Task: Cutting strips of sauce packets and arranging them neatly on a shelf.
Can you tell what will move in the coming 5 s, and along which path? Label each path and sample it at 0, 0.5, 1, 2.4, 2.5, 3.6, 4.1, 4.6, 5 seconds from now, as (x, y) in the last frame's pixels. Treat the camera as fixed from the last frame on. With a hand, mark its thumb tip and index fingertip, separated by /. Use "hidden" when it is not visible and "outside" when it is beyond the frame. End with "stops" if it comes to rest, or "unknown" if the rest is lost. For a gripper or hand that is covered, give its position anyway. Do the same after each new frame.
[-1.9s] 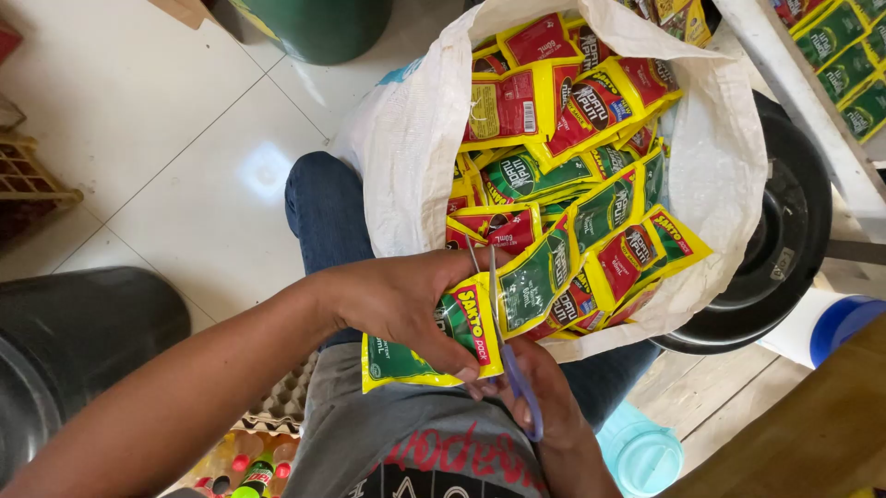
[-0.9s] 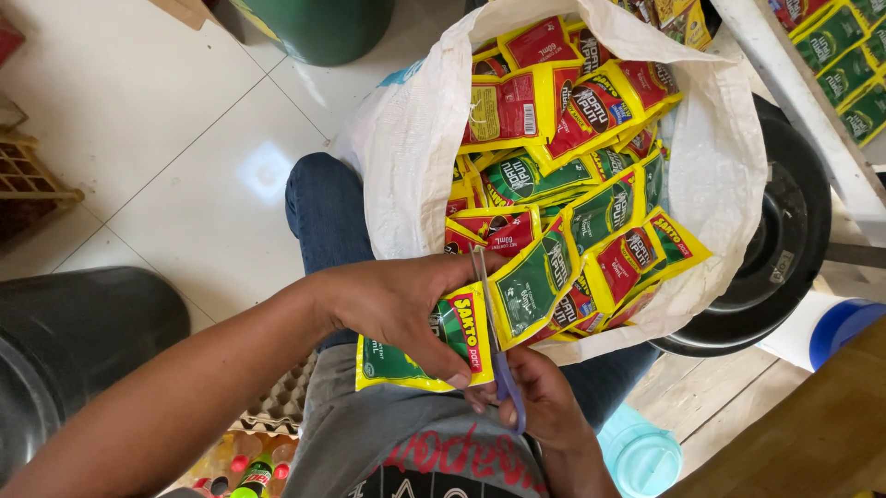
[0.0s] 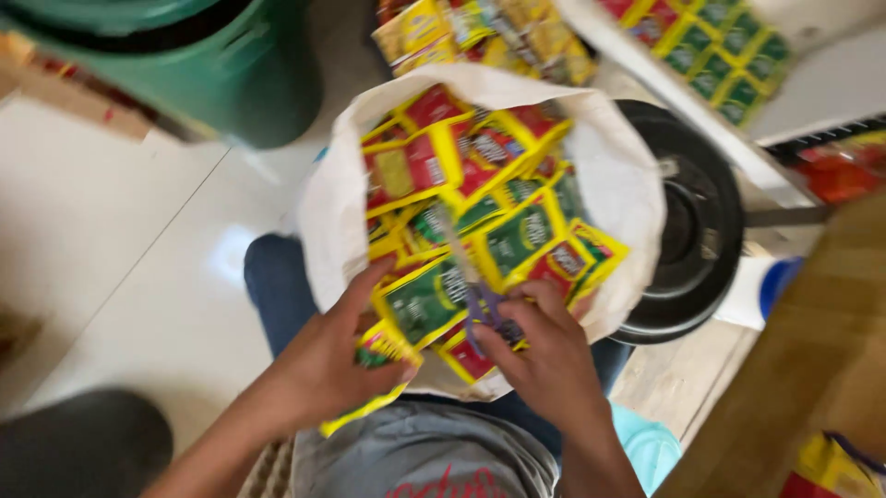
purple-handled scissors: (475, 290) (438, 219) (449, 214) stops
green sauce packet: (370, 376) (375, 360) (434, 324) (791, 63) (788, 50) outside outside (778, 19) (778, 19)
left hand: (400, 376)/(392, 262) (397, 375)/(395, 364) (479, 338)/(473, 325) (777, 49)/(781, 49) (776, 39)/(778, 39) outside (758, 2)/outside outside outside
right hand: (479, 335)/(498, 314) (471, 252)/(494, 256) (570, 256)/(568, 240) (802, 76)/(815, 74) (802, 63)/(818, 58) (779, 10)/outside (769, 13)/outside (830, 121)/(835, 111) (656, 232)/(661, 215)

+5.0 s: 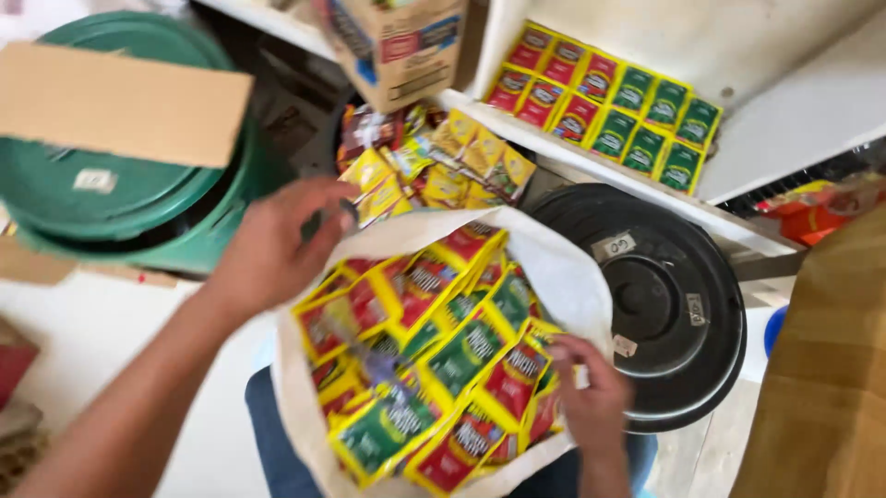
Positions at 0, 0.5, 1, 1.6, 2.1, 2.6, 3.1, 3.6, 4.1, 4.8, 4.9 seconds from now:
purple-handled scissors: (371, 362) (373, 376) (557, 496) outside outside outside outside outside outside outside outside
green sauce packet: (383, 429) (374, 453) (408, 433) outside outside outside outside outside outside stops
strip of green sauce packets: (468, 353) (468, 353) (468, 353) (432, 408) (431, 418) (423, 421) (418, 419) (417, 419) stops
left hand: (341, 223)/(350, 196) (367, 469)/(350, 415) (426, 461)/(406, 390) outside/(400, 454) outside/(388, 466) outside/(380, 474) outside/(381, 476) outside/(382, 474) outside/(378, 476) outside/(375, 481) outside/(376, 480)
right hand: (554, 358)/(558, 339) (403, 391)/(414, 380) outside/(539, 494) outside outside outside outside outside outside outside outside

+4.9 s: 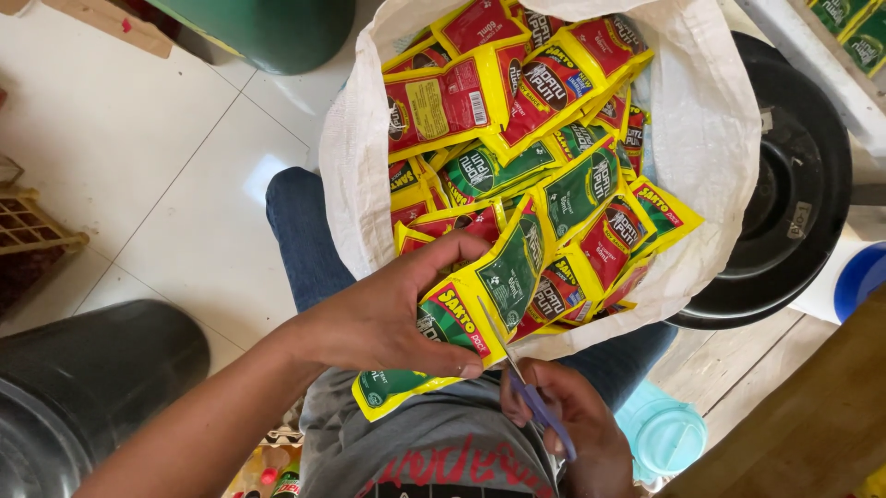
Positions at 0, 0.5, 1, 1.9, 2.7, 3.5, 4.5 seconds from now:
purple-handled scissors: (519, 380) (512, 379) (506, 376) (498, 368) (488, 356) (482, 351) (574, 236)
green sauce packet: (421, 356) (419, 362) (415, 361) (411, 364) (404, 373) (402, 374) (400, 341)
strip of green sauce packets: (547, 227) (546, 228) (545, 228) (544, 227) (546, 231) (545, 233) (491, 198)
left hand: (469, 371)/(496, 282) (469, 378)/(496, 288) (467, 380)/(490, 294) (457, 389)/(484, 292) (450, 398)/(476, 338) (446, 404)/(464, 345) (409, 359)/(414, 276)
right hand: (533, 443)/(528, 415) (536, 435)/(511, 406) (528, 436)/(511, 404) (516, 423)/(507, 388) (511, 413)/(479, 368) (514, 399)/(471, 357) (549, 270)/(555, 255)

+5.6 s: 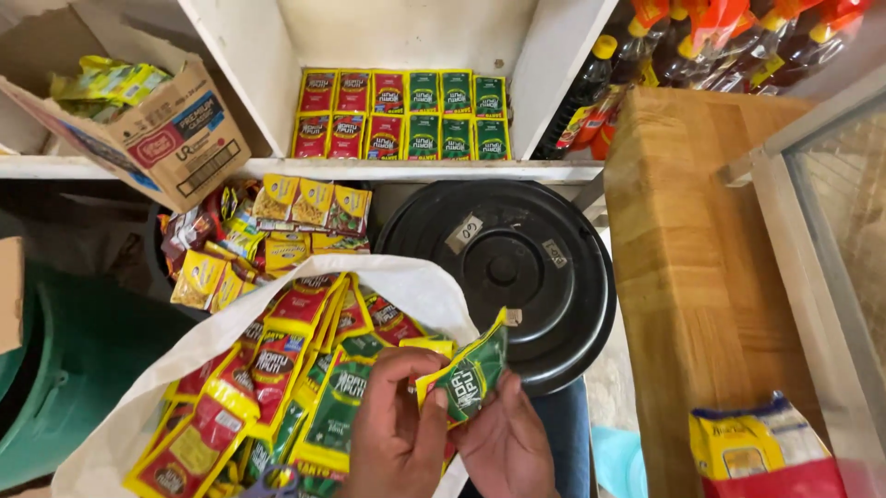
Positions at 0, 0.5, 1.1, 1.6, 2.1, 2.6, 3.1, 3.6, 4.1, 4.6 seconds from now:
purple-handled scissors: (277, 483) (277, 483) (277, 483) (277, 483) (277, 483) (277, 483) (277, 483) (275, 471) (363, 396) (454, 472)
green sauce packet: (468, 376) (492, 190) (462, 109) (452, 117) (444, 117) (447, 135) stops
strip of green sauce packets: (341, 404) (341, 404) (341, 404) (341, 404) (341, 404) (341, 404) (341, 404) (382, 405) (378, 390) (342, 481)
left hand: (440, 399)/(437, 365) (472, 191)/(469, 184) (441, 106)/(443, 105) (435, 114)/(432, 111) (436, 115)/(437, 111) (429, 116)/(427, 108) (180, 215)/(180, 183) outside outside/(278, 460) outside
right hand: (513, 382)/(473, 359) (504, 185)/(515, 170) (475, 104)/(480, 102) (464, 114)/(470, 105) (458, 111)/(456, 106) (463, 105)/(461, 99) (443, 225)/(442, 217) outside (357, 481)/(370, 460) outside

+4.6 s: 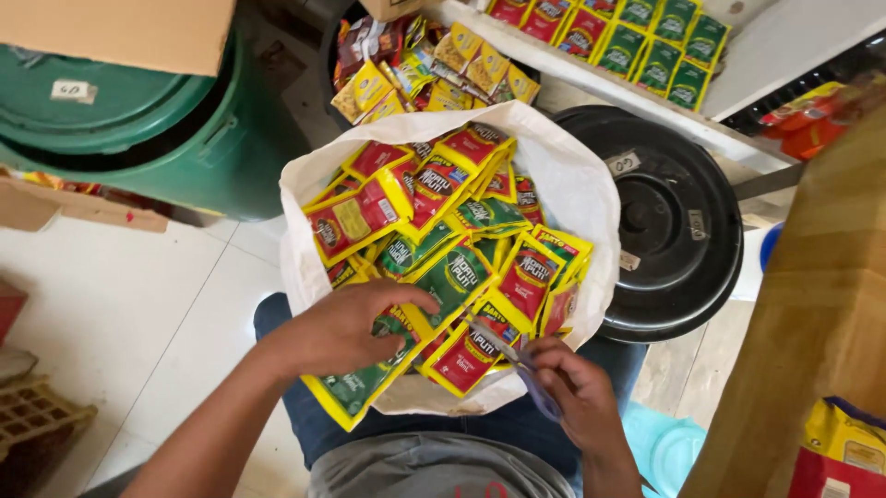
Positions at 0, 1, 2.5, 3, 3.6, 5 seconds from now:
purple-handled scissors: (521, 362) (505, 407) (464, 407) (460, 403) (453, 407) (455, 411)
strip of green sauce packets: (408, 328) (399, 336) (394, 353) (394, 352) (390, 352) (392, 366)
left hand: (386, 348)/(428, 313) (400, 374)/(430, 292) (394, 392)/(428, 290) (392, 391)/(426, 289) (391, 395)/(426, 290) (393, 376)/(424, 305)
right hand: (537, 375)/(533, 377) (496, 404)/(503, 425) (499, 476)/(468, 423) (501, 479)/(468, 427) (485, 477)/(467, 443) (471, 465)/(473, 448)

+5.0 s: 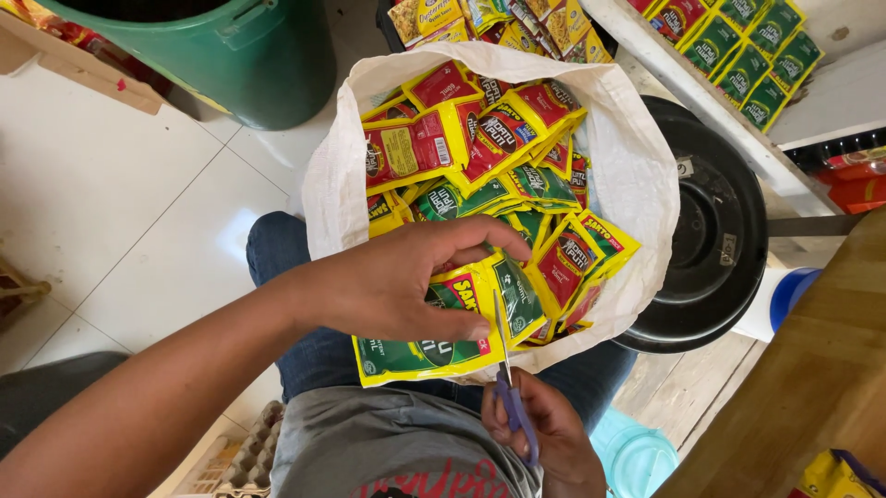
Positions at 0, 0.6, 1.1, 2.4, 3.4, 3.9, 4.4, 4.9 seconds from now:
purple-handled scissors: (507, 380) (507, 379) (511, 382) (505, 381) hidden hidden (341, 323) (384, 383)
strip of green sauce packets: (457, 320) (458, 326) (461, 340) (464, 349) (222, 442) outside outside (288, 423)
left hand: (471, 331)/(520, 264) (472, 352)/(516, 278) (476, 362)/(514, 295) (475, 383)/(514, 307) (206, 431)/(233, 351) outside/(87, 437) outside/(114, 466) (288, 429)/(306, 344)
right hand: (506, 435)/(503, 418) (512, 447)/(495, 413) (525, 448)/(494, 408) (519, 440)/(476, 365) unknown

